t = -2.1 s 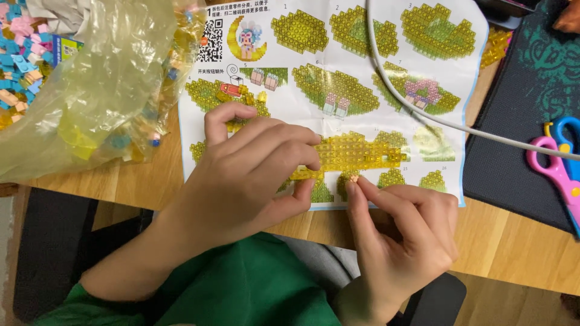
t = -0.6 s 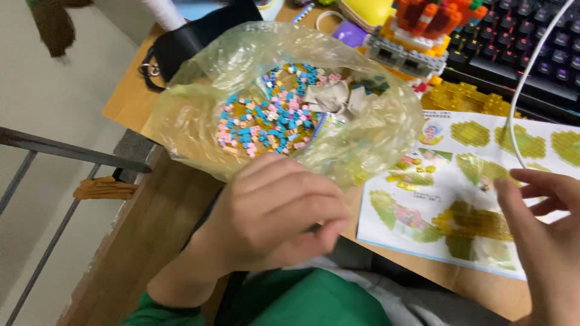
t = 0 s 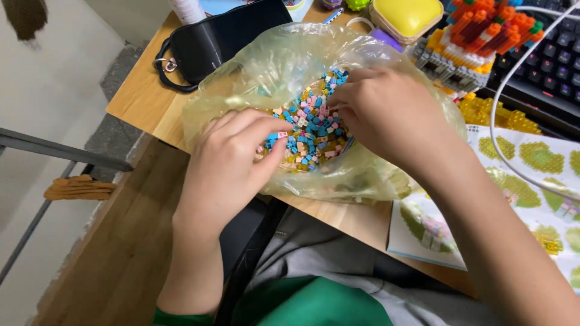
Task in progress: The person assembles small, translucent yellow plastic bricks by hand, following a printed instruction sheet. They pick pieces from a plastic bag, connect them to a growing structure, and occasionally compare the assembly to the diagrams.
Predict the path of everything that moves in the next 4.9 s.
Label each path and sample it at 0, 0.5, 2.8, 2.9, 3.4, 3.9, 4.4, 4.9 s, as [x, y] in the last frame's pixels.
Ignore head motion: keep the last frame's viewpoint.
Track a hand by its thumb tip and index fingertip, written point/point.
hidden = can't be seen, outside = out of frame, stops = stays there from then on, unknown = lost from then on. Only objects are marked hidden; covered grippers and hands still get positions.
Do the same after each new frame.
printed instruction sheet: [512, 199] [512, 199] [512, 199] [512, 199] [512, 199] [506, 203] [503, 202] [486, 193]
small peach brick: hidden hidden [563, 203] outside outside outside [527, 202] hidden
white cable: [503, 158] [503, 158] [534, 186] [564, 185] outside [511, 163] stops
left hand: [282, 141]/[288, 131] [271, 131]/[282, 99] unknown
right hand: [342, 108]/[331, 107] [362, 160]/[337, 143] [567, 209]/[570, 206] outside outside [549, 204]/[562, 200] [534, 204]/[540, 195] [566, 229]/[535, 234]

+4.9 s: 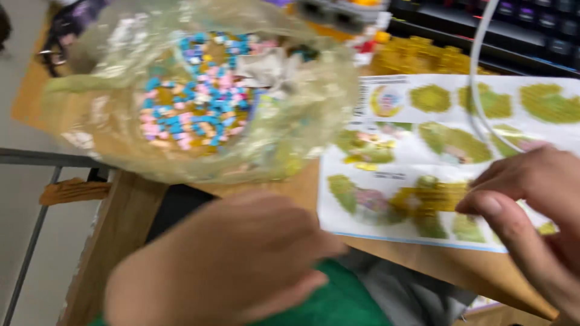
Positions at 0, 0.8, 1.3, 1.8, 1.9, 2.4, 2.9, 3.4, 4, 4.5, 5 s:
small peach brick: hidden hidden hidden [168, 120] [156, 116] [137, 125] [145, 129] hidden hidden [332, 165] [332, 165]
left hand: [319, 271]/[330, 246] [117, 106]/[134, 78] [192, 125]/[193, 119] [193, 128]/[187, 129] [184, 126]/[179, 126] [166, 132]/[171, 129] [176, 140]/[180, 135] [183, 138]/[184, 125] [184, 146]/[191, 126] [193, 155]/[200, 125] [190, 138]/[194, 136]
right hand: [487, 200]/[460, 206] [229, 140]/[228, 134] [218, 138]/[213, 128] [205, 135]/[206, 121] [193, 135]/[200, 118] [190, 133]/[192, 127] [192, 139]/[195, 130] [373, 192]/[391, 191] [392, 191]/[386, 188] [214, 141]/[213, 128] [206, 139]/[224, 138]

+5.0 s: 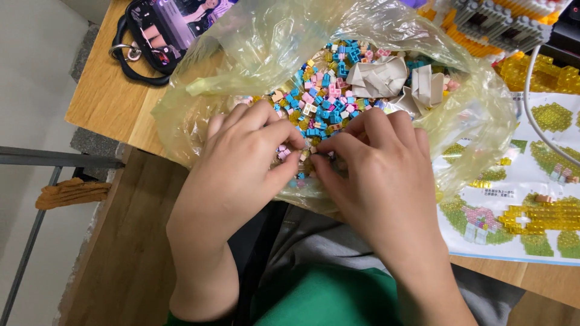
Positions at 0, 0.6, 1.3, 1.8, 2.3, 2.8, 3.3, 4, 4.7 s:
small peach brick: [314, 149] [315, 140] [319, 157] [310, 163] [287, 130] [283, 132] [304, 143] [334, 158] [432, 167]
left hand: [293, 155]/[295, 153] [292, 153]/[295, 146] [316, 168]/[313, 154] [303, 172]/[312, 156] [285, 138]/[281, 148] [278, 143]/[277, 133] [316, 149]/[331, 141] [285, 154]/[298, 129] [283, 151]/[283, 142]
right hand: [313, 157]/[333, 156] [314, 143]/[323, 139] [322, 154]/[328, 147] [328, 165]/[338, 155] [323, 170]/[330, 157] [301, 159]/[321, 162] [329, 154]/[330, 142] [332, 159]/[338, 147] [296, 145]/[300, 136]

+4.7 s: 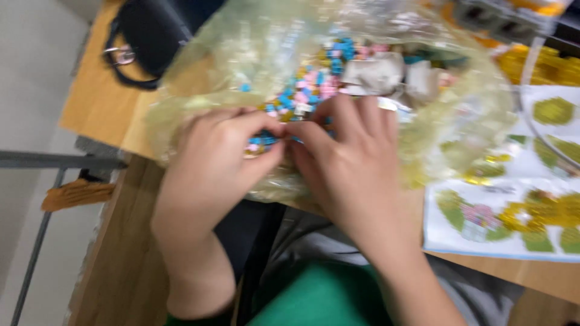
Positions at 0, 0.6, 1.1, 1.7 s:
small peach brick: [432, 158] [566, 168] stops
left hand: [279, 144]/[279, 135] [265, 132]/[263, 122] [240, 132]/[240, 126] [239, 130]/[239, 130]
right hand: [291, 138]/[295, 128] [381, 186]/[386, 183] [440, 216]/[405, 229] [427, 187]/[407, 200]

